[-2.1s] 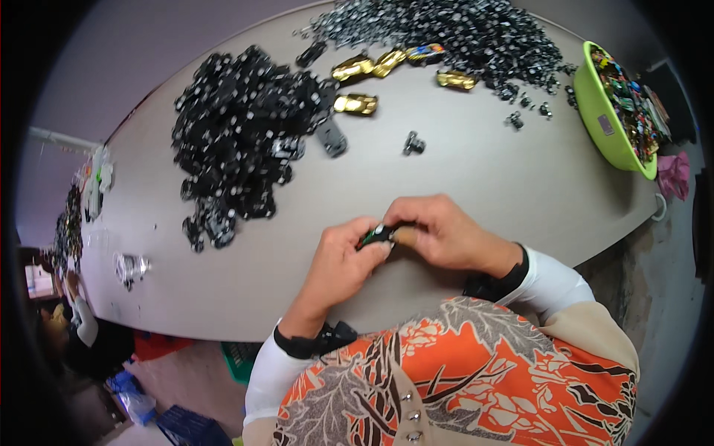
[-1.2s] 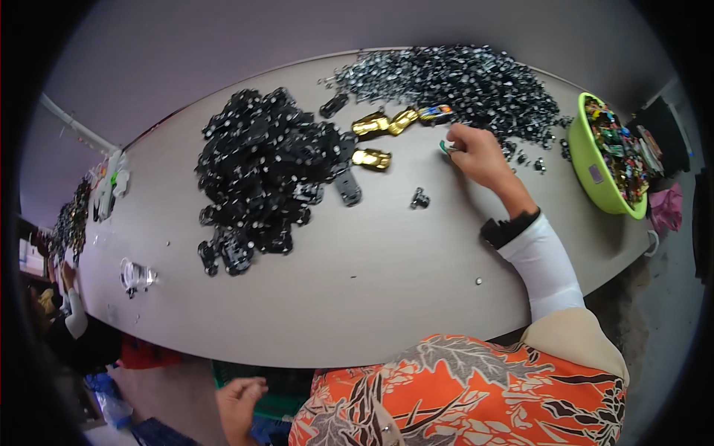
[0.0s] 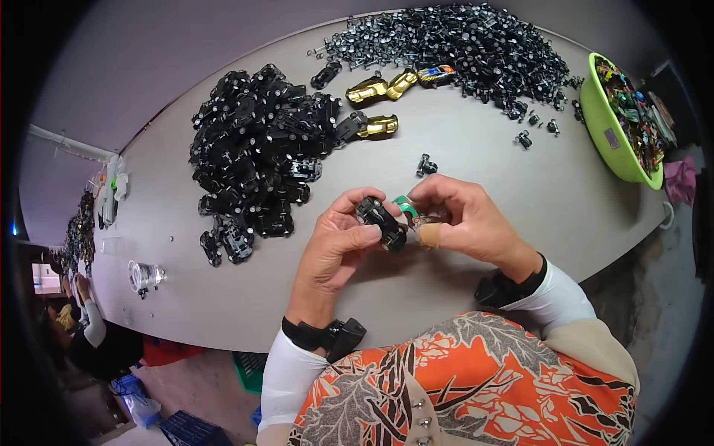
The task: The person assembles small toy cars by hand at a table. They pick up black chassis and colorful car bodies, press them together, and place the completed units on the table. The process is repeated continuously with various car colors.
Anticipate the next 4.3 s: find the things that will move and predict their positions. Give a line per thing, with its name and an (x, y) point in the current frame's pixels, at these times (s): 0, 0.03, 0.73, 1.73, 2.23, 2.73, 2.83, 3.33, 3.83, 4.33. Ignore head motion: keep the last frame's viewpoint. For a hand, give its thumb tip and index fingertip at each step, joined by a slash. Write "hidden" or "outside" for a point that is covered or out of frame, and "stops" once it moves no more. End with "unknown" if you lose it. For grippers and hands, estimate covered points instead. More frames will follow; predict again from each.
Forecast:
green and gold car body: (409, 213) (408, 213) (405, 215) (412, 208) (403, 214) (398, 225) (399, 226) (399, 230) stops
black car chassis: (380, 223) (380, 221) (371, 206) (376, 216) (387, 223) (393, 230) (393, 231) (395, 234) stops
left hand: (379, 230)/(377, 191) (377, 228)/(374, 190) (375, 212)/(373, 189) (379, 227)/(380, 192) (389, 236)/(389, 197) (400, 249)/(396, 206) (401, 249)/(397, 208) (401, 248)/(397, 209) (400, 249)/(396, 207) (405, 249)/(403, 209)
right hand: (421, 232)/(412, 208) (417, 234)/(409, 209) (413, 225)/(406, 204) (418, 228)/(422, 176) (414, 236)/(413, 192) (415, 243)/(397, 214) (415, 244)/(399, 216) (416, 245)/(401, 222) (413, 246)/(403, 220) (416, 249)/(402, 226)

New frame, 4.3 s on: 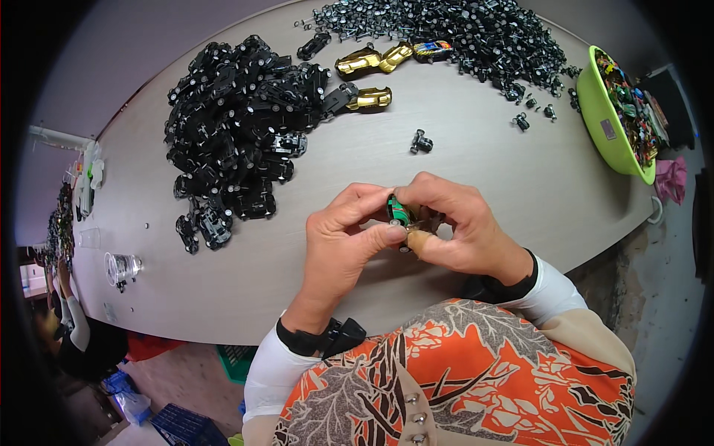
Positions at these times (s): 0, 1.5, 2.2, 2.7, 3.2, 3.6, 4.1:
green and gold car body: (399, 213) (393, 229) (381, 224) (394, 247) (352, 289) (274, 370) hidden
black car chassis: (394, 219) (389, 233) (378, 224) (391, 248) (350, 291) (274, 370) hidden
blue and gold car body: (371, 98) (371, 98) (371, 98) (371, 98) (371, 98) (366, 105) (435, 143)
left hand: (399, 231)/(397, 187) (404, 241)/(399, 225) (387, 212)/(390, 200) (404, 253)/(405, 238) (362, 302)/(360, 288) (279, 378)/(270, 366) (349, 119)/(346, 108)
right hand: (412, 231)/(398, 206) (413, 231)/(411, 227) (432, 208)/(426, 204) (416, 246)/(411, 241) (384, 265)/(372, 257) (389, 108)/(375, 95) (451, 145)/(452, 140)

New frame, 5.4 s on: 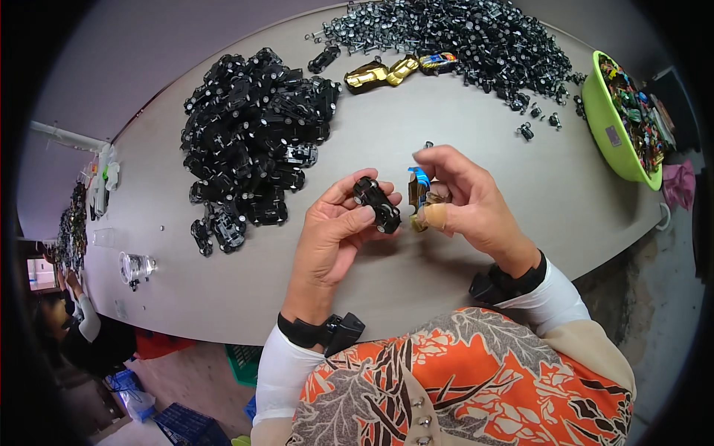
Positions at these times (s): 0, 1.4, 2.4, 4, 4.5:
blue and gold car body: (418, 197) (408, 206) (400, 228) (376, 263) (395, 253)
black car chassis: (377, 204) (392, 215) (388, 238) (368, 252) (388, 257)
left hand: (374, 209)/(373, 172) (394, 235)/(388, 187) (399, 241)/(402, 214) (383, 244)/(374, 212) (403, 262)/(401, 242)
right hand: (421, 214)/(412, 159) (414, 229)/(404, 196) (418, 235)/(415, 223) (422, 247)/(418, 242) (420, 253)/(421, 246)

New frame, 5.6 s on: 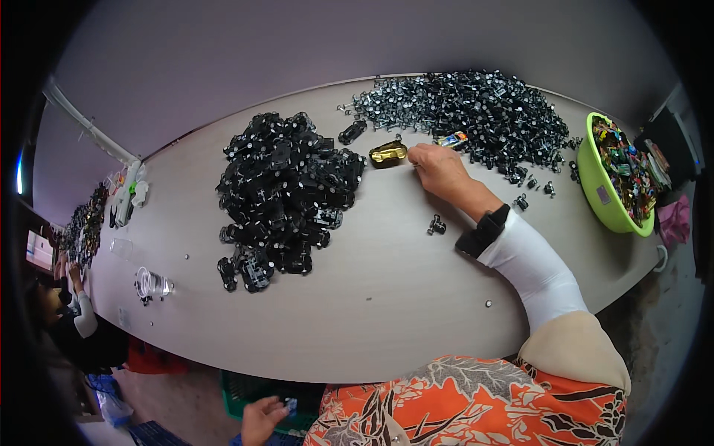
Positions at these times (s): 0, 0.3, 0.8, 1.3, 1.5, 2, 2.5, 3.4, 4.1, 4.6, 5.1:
yellow and gold car body: (416, 154) (442, 219) (467, 223) (442, 265) (427, 264) (403, 289) (401, 283) (397, 300) (417, 280) (403, 284) (402, 292)
black car chassis: hidden hidden hidden (383, 268) (380, 287) (363, 293) (361, 290) (384, 285) (384, 287) (390, 285) (397, 295)
left hand: (282, 410)/(279, 401) (314, 279)/(312, 270) (357, 185)/(359, 181) (376, 264)/(376, 254) (377, 287)/(378, 267) (369, 301)/(367, 270) (368, 294)/(362, 268) (390, 293)/(385, 268) (384, 294)/(381, 263) (401, 302)/(395, 269) (406, 310)/(401, 268)
right hand: (422, 162)/(416, 160) (440, 207)/(443, 197) (473, 241)/(466, 239) (454, 251)/(446, 244) (448, 255)/(440, 245) (431, 285)/(407, 270) (424, 289)/(407, 263) (404, 312)/(398, 290) (419, 292)/(418, 256) (414, 300)/(404, 269) (412, 305)/(400, 283)

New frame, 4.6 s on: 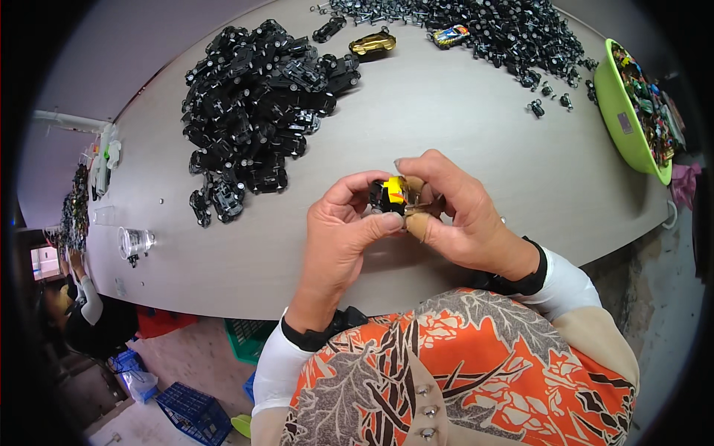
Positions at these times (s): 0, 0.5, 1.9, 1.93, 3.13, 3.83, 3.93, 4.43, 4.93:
yellow and gold car body: (398, 195) (398, 206) (397, 228) (396, 228) (385, 239) (279, 344) hidden hidden hidden
black car chassis: (382, 197) (391, 210) (393, 232) (393, 231) (382, 243) (276, 345) hidden hidden hidden
gold car body with blue end: (373, 45) (373, 45) (373, 45) (373, 45) (373, 45) (372, 47) (372, 50) (384, 169) (396, 185)
multicolored gold car body: hidden hidden hidden hidden hidden hidden hidden (392, 163) (401, 98)
left hand: (398, 219)/(388, 177) (404, 230)/(396, 175) (403, 244)/(405, 232) (402, 243)/(405, 229) (398, 249)/(400, 242) (278, 349)/(276, 336) (275, 347)/(271, 332) (379, 180)/(371, 153) (390, 207)/(380, 187)
right hand: (414, 216)/(398, 175) (411, 223)/(394, 194) (421, 230)/(414, 223) (421, 227)/(413, 221) (411, 239)/(408, 236) (391, 48)/(388, 42) (392, 57)/(388, 49) (413, 182)/(405, 172) (418, 200)/(421, 178)

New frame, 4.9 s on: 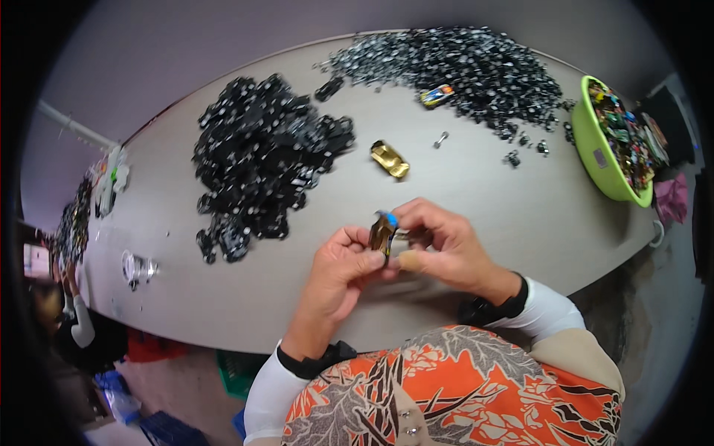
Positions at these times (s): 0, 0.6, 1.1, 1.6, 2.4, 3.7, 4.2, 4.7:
gold car body with blue end: (383, 236) (526, 187) (575, 180) (579, 183) (534, 197) (447, 224) (459, 219) (403, 247)
blue, orange and gold car body: (437, 95) (437, 95) (437, 95) (439, 86) (419, 136) (430, 212) stops
black car chassis: (328, 88) (328, 88) (328, 88) (328, 88) (328, 88) hidden (353, 167) (392, 257)
left hand: (378, 255)/(369, 238) (414, 245)/(410, 219) (464, 159)/(461, 126) (428, 120)/(431, 117) (405, 123)/(401, 122) (331, 90)/(325, 86) (359, 184)/(355, 154) (387, 255)/(391, 234)
right hand: (401, 250)/(404, 231) (517, 195)/(523, 169) (559, 191)/(570, 167) (550, 207)/(564, 179) (510, 221)/(519, 195) (443, 244)/(441, 225) (452, 238)/(447, 215) (408, 260)/(401, 237)

